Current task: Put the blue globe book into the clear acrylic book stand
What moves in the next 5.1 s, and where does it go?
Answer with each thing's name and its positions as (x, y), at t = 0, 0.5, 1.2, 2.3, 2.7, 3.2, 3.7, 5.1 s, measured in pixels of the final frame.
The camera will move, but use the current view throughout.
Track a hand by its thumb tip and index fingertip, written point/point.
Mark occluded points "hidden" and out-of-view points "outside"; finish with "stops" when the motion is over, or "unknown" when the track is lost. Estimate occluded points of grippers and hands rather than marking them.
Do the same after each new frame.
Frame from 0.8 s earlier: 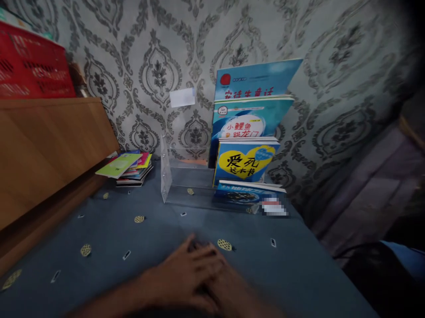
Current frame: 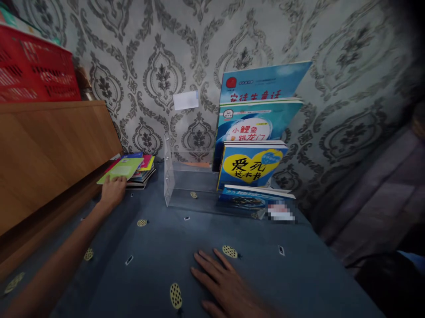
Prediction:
thin lime green book: (122, 170) (134, 221) (136, 233) (204, 282) (239, 296) stops
left hand: (122, 185)/(126, 183) (136, 210)/(138, 205) (138, 212)/(138, 203) (198, 242)/(194, 224) (222, 248)/(218, 229) (224, 253)/(228, 237) (225, 252)/(229, 235) (236, 256)/(255, 252)
right hand: (201, 306)/(187, 271) (199, 305)/(187, 272) (200, 304)/(189, 272) (231, 255)/(223, 237) (237, 251)/(234, 234) (231, 260)/(223, 238) (242, 256)/(234, 237) (254, 240)/(240, 228)

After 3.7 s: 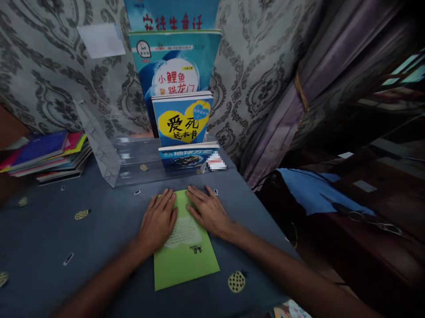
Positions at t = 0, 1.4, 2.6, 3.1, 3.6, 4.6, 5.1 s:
thin lime green book: (183, 235) (180, 236) (180, 233) (174, 233) (160, 224) (159, 230) (153, 229)
left hand: (174, 208)/(178, 194) (183, 208)/(198, 199) (203, 285)/(233, 272) (205, 293)/(219, 294) (176, 251)/(174, 265) (185, 213)/(189, 199) (193, 221)/(196, 218)
right hand: (188, 206)/(182, 193) (196, 191)/(186, 184) (195, 196)/(187, 188) (194, 196)/(189, 191) (192, 200)/(188, 202) (193, 196)/(189, 199) (167, 236)/(161, 224)

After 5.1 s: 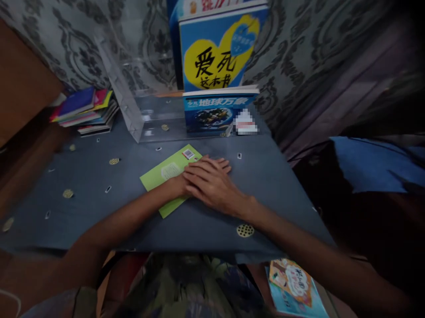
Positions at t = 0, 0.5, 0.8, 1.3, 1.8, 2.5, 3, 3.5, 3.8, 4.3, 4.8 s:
thin lime green book: (174, 178) (174, 178) (174, 178) (177, 176) (178, 175) (177, 174) (187, 179) stops
left hand: (212, 179)/(215, 178) (222, 186)/(230, 170) (216, 183)/(225, 170) (199, 183)/(197, 169) (199, 178)/(196, 180) (196, 182)/(195, 176) (174, 175)/(171, 171) (180, 158)/(181, 153) (202, 158)/(209, 153) (204, 198)/(215, 194) (188, 224)/(206, 217)
right hand: (186, 184)/(181, 174) (121, 255)/(116, 222) (179, 201)/(174, 182) (216, 154)/(207, 152) (230, 151)/(218, 149) (225, 157)/(214, 162) (213, 161)/(207, 152) (212, 156)/(206, 149) (215, 155)/(208, 148) (214, 157)/(207, 150) (197, 194)/(196, 169)

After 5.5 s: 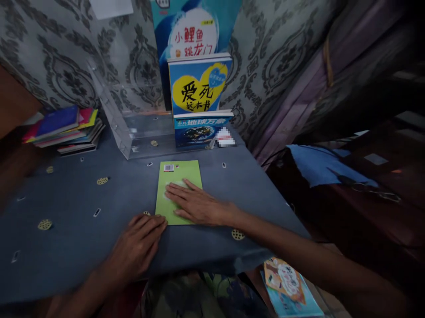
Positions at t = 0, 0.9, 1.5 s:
right hand: (174, 213)/(162, 195) (159, 215)/(151, 197) (182, 179)/(184, 162)

